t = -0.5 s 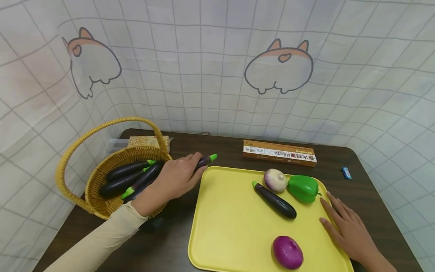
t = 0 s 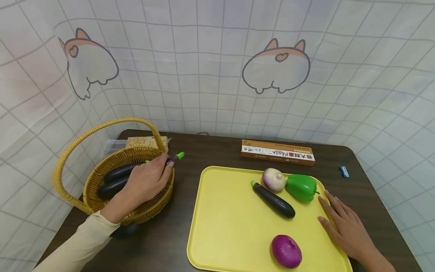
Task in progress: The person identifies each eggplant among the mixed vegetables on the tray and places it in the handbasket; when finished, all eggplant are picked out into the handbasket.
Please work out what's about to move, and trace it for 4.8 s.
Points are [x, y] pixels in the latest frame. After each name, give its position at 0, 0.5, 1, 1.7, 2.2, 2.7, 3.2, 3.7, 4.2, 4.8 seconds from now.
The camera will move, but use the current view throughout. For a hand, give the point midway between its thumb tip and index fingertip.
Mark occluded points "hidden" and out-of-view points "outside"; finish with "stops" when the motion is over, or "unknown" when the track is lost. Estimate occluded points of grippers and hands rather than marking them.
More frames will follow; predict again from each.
dark purple eggplant with green stem: [162, 167] [152, 182] [151, 190] [150, 193] [150, 194] stops
dark purple eggplant with green stem: [274, 200] [274, 200] [274, 200] [274, 200] [274, 200] [274, 200] [274, 200] [274, 202] [266, 209] [248, 200]
left hand: [171, 166] [162, 177] [162, 184] [160, 184] [190, 172] [235, 187] [269, 200] [277, 206] [272, 210] [264, 208]

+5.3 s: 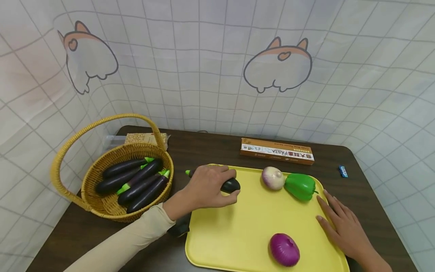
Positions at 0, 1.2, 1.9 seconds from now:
dark purple eggplant with green stem: [215, 181] [125, 186] [115, 195]
left hand: [233, 185] [153, 185] [142, 194]

